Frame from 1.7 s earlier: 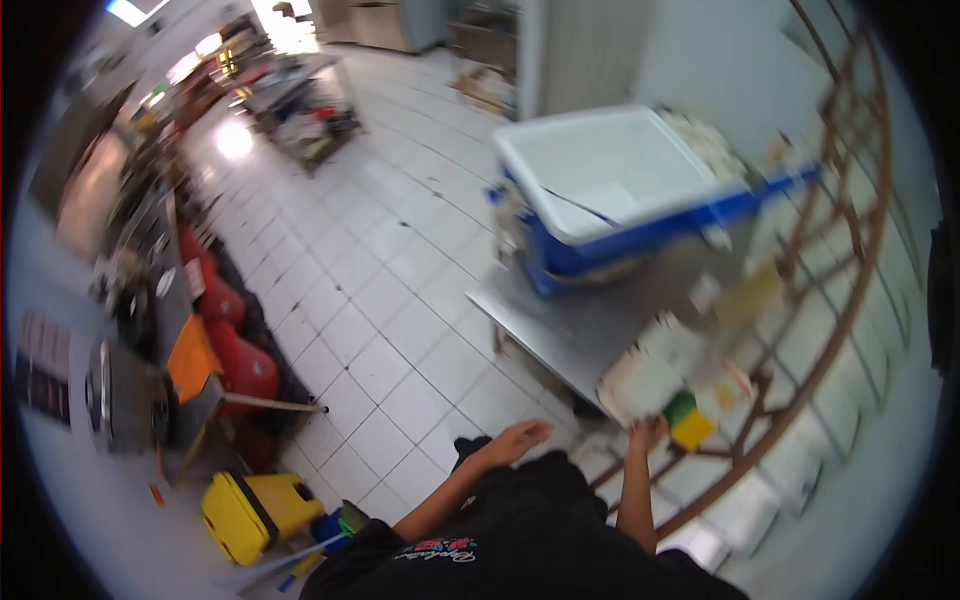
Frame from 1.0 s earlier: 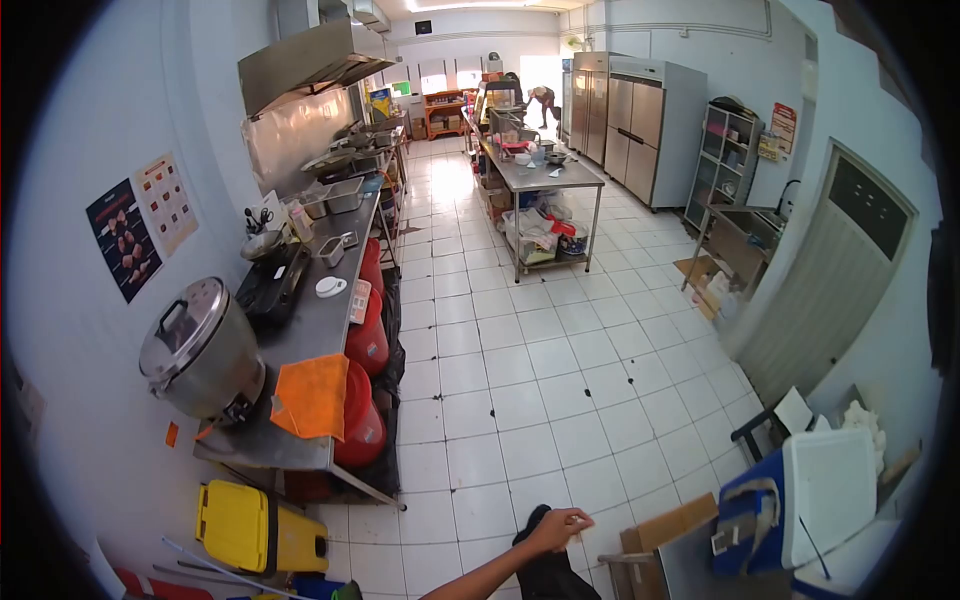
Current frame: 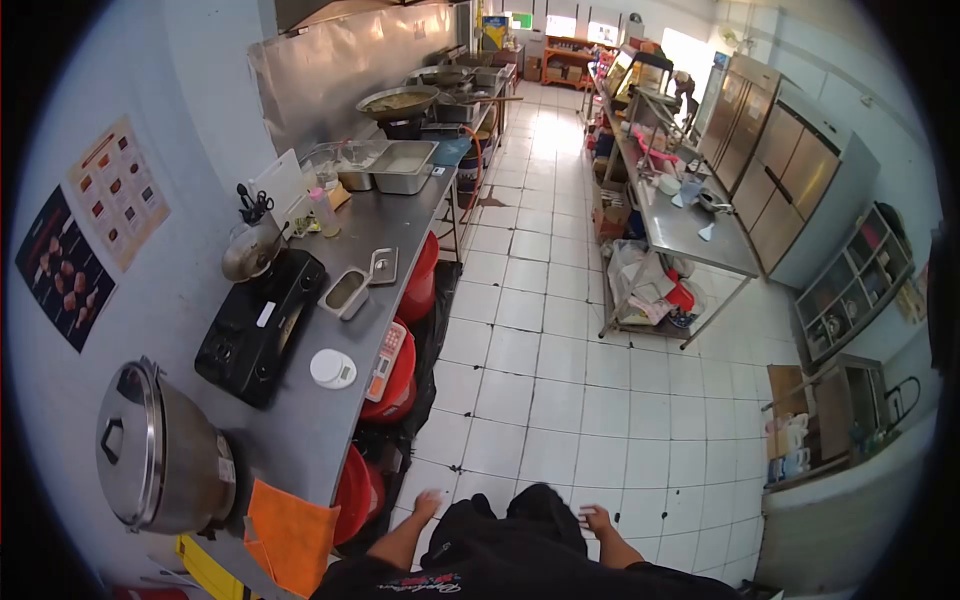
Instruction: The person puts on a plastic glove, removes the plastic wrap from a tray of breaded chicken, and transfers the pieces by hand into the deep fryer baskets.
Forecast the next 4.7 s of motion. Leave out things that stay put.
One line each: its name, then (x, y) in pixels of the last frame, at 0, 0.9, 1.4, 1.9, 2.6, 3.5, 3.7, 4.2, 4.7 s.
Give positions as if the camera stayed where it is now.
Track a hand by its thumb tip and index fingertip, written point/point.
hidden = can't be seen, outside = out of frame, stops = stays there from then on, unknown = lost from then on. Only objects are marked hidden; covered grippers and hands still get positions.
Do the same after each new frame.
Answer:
left hand: (439, 496)/(441, 490) (475, 331)/(476, 332) (518, 179)/(520, 181) (512, 178)/(514, 181) (516, 139)/(516, 140) (564, 102)/(566, 105) (576, 98)/(577, 101) (609, 106)/(613, 109) (606, 107)/(609, 111)
right hand: (585, 513)/(580, 504) (594, 239)/(593, 240) (598, 253)/(598, 258) (589, 179)/(587, 180) (581, 139)/(581, 140) (591, 107)/(591, 106) (606, 107)/(607, 107) (630, 114)/(631, 115) (611, 99)/(613, 100)

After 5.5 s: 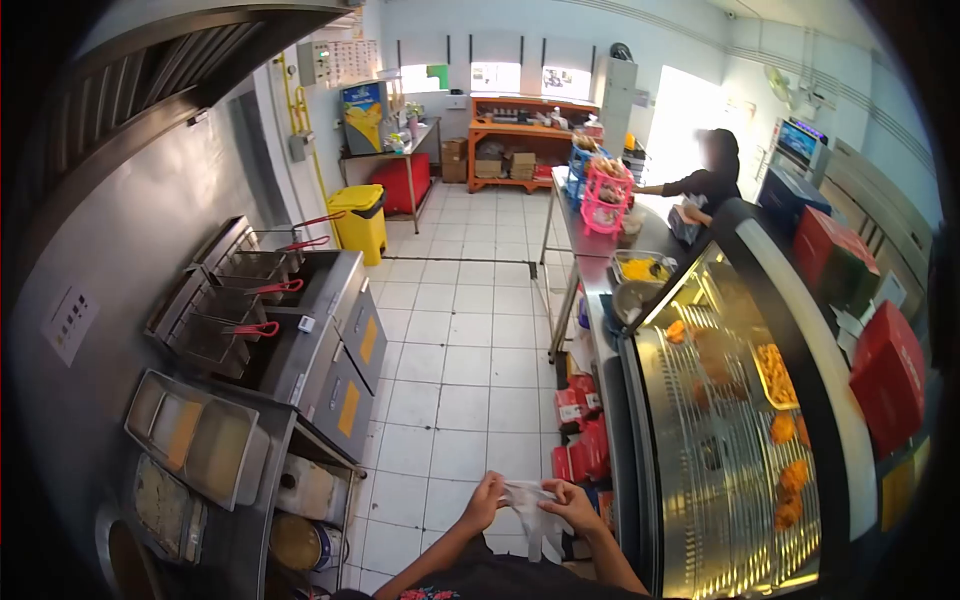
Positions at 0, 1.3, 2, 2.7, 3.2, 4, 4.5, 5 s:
clear plastic glove: (533, 514) (438, 329) (377, 341) (373, 354) (378, 370) (394, 389) (366, 369) (374, 369)
left hand: (504, 480)/(508, 483) (406, 302)/(407, 305) (333, 342)/(340, 344) (384, 368)/(376, 372) (402, 380)/(391, 383) (393, 400)/(387, 402) (394, 381)/(389, 384) (392, 390)/(388, 389)
right hand: (542, 500)/(556, 495) (460, 335)/(462, 338) (416, 351)/(415, 357) (390, 359)/(389, 361) (399, 383)/(400, 380) (410, 382)/(406, 377) (385, 372)/(372, 369) (375, 352)/(367, 367)

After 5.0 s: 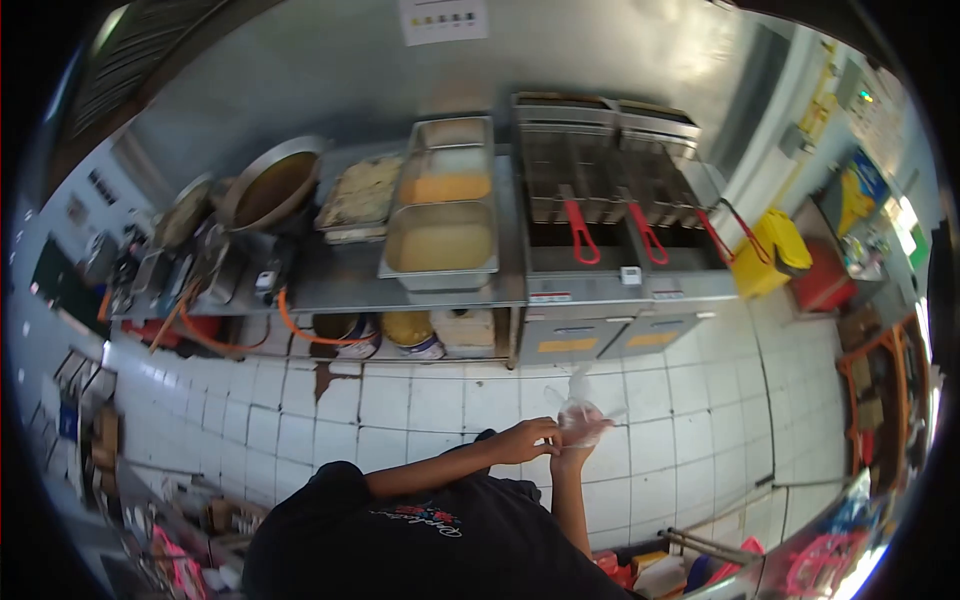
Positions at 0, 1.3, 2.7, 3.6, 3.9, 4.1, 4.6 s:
shallow metal tray: (362, 195) (362, 195) (347, 235) (372, 333) (401, 339) (422, 331) (441, 294)
clear plastic wrap: hidden (315, 163) (320, 210) (349, 308) (353, 289) (410, 255) (474, 214)
breaded chicken piece: hidden (326, 146) (327, 182) (379, 279) (424, 292) (452, 282) (487, 255)
breaded chicken piece: hidden (308, 149) (305, 189) (333, 270) (376, 268) (405, 258) (456, 213)
left hand: (555, 449)/(555, 443) (347, 271)/(364, 276) (290, 270)/(304, 274) (298, 322)/(308, 327) (326, 309)/(331, 318) (353, 300)/(367, 297) (381, 235)/(392, 237)
right hand: (603, 411)/(585, 401) (327, 244)/(305, 248) (344, 258)/(347, 256) (379, 342)/(404, 330) (421, 296)/(445, 254) (470, 277)/(485, 245) (516, 230)/(510, 228)

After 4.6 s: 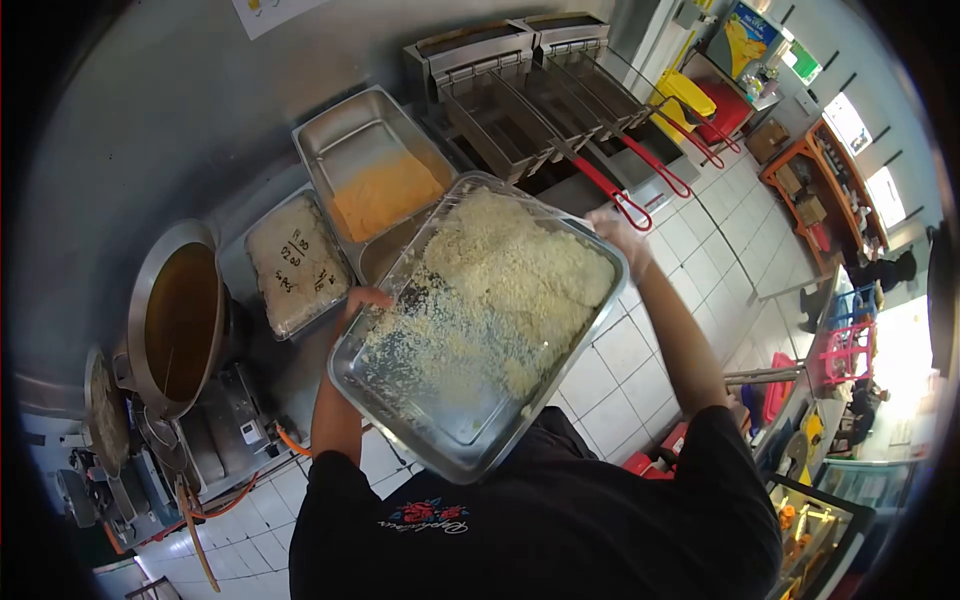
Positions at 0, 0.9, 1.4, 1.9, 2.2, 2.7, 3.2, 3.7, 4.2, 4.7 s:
shallow metal tray: (477, 325) (436, 372) (377, 504) (359, 466) (439, 343) (651, 203) (657, 172) (631, 164) (626, 181) (615, 208)
clear plastic wrap: (547, 240) (445, 149) (303, 321) (347, 356) hidden hidden hidden hidden hidden hidden
breaded chicken piece: (558, 273) (466, 260) (303, 483) (292, 433) (390, 272) (616, 115) (630, 72) (626, 26) (566, 89) (570, 97)
breaded chicken piece: (480, 237) (367, 287) (323, 547) (302, 502) (354, 343) (578, 144) (598, 130) (578, 136) (596, 178) (597, 215)
left hand: (386, 311)/(396, 303) (330, 424)/(335, 421) (408, 563)/(416, 561) (393, 528)/(382, 508) (422, 431)/(400, 407) (607, 261)/(589, 236) (596, 221)/(598, 213) (599, 234)/(596, 230) (632, 271)/(628, 268) (640, 295)/(608, 293)
right hand: (585, 233)/(578, 234) (438, 105)/(437, 101) (286, 276)/(282, 275) (335, 309)/(323, 313) (438, 278)/(396, 255) (619, 113)/(614, 100) (639, 65)/(620, 59) (635, 16)/(620, 8) (556, 77)/(542, 73) (568, 92)/(546, 87)

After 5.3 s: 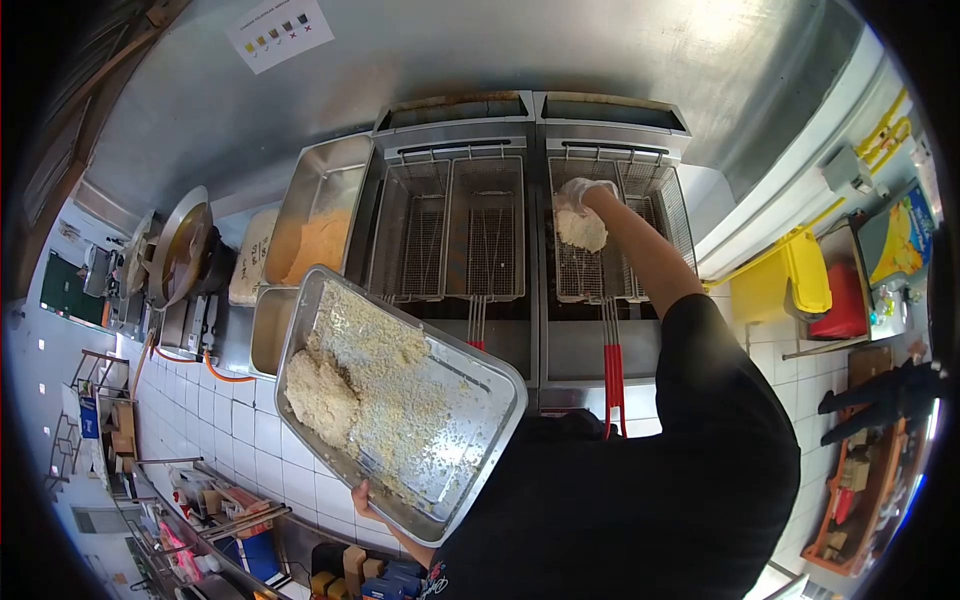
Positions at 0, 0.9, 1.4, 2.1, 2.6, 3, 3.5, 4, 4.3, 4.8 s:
shallow metal tray: (399, 402) (387, 415) (395, 409) (399, 411) (409, 389) (446, 388) (476, 396) (488, 401) (487, 396) (420, 398)
breaded chicken piece: (319, 396) (315, 415) (320, 406) (321, 412) (323, 383) (350, 343) (370, 339) (391, 320) (467, 295) (593, 225)
breaded chicken piece: hidden hidden hidden hidden hidden hidden hidden (409, 325) (406, 310) (330, 355)
left hand: (358, 479)/(359, 453) (357, 492)/(364, 487) (362, 488)/(358, 469) (368, 489)/(365, 473) (372, 476)/(370, 465) (388, 437)/(389, 391) (423, 436)/(414, 381) (430, 439)/(426, 386) (418, 437)/(424, 396) (362, 464)/(369, 448)
right hand: (586, 214)/(564, 200) (576, 195)/(570, 184) (579, 247)/(573, 216) (579, 209)/(575, 204) (573, 192)/(568, 188) (410, 354)/(381, 325) (432, 329)/(380, 311) (445, 299)/(419, 261) (495, 266)/(508, 206) (598, 216)/(603, 180)

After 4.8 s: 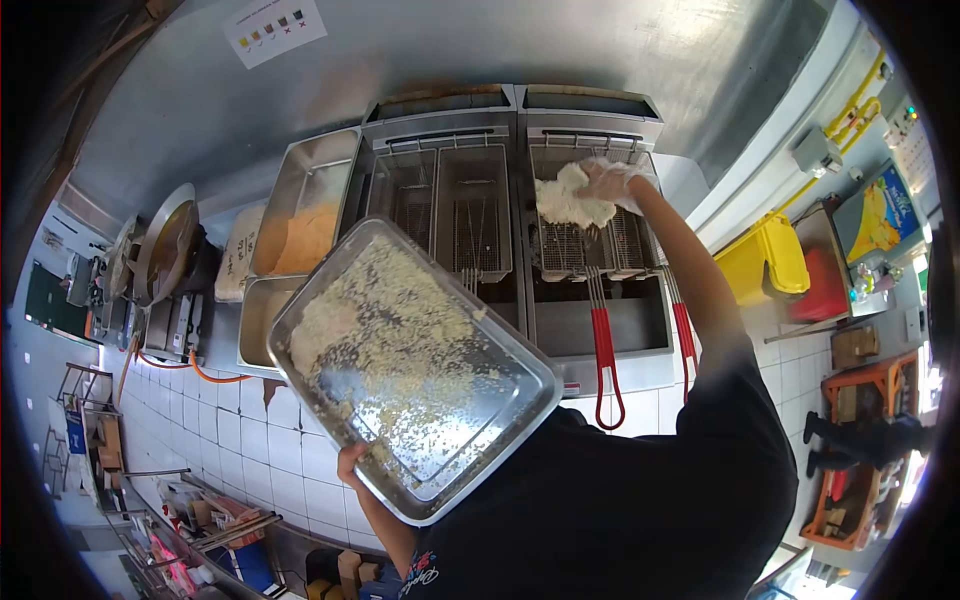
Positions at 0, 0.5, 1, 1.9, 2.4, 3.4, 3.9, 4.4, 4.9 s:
shallow metal tray: (413, 371) (405, 383) (406, 376) (417, 366) (440, 350) (488, 348) (429, 358) (393, 403) (310, 477)
breaded chicken piece: (573, 198) (558, 216) (566, 246) (559, 238) (559, 243) (559, 243) (559, 243) hidden hidden
breaded chicken piece: (322, 330) (315, 359) (317, 351) (328, 333) (353, 302) (432, 237) (560, 189) (563, 243) (549, 234)
left hand: (356, 441)/(362, 425) (358, 461)/(359, 454) (359, 449)/(361, 450) (367, 441)/(369, 440) (385, 418)/(386, 390) (422, 384)/(422, 348) (366, 420)/(375, 401) (351, 492)/(349, 473) (315, 550)/(308, 537)
right hand: (577, 193)/(581, 162) (562, 191)/(552, 180) (564, 225)/(551, 213) (568, 237)/(563, 224) (484, 183)/(482, 184) (436, 229)/(422, 203) (572, 181)/(559, 167) (560, 235)/(559, 230) (574, 218)/(570, 213)

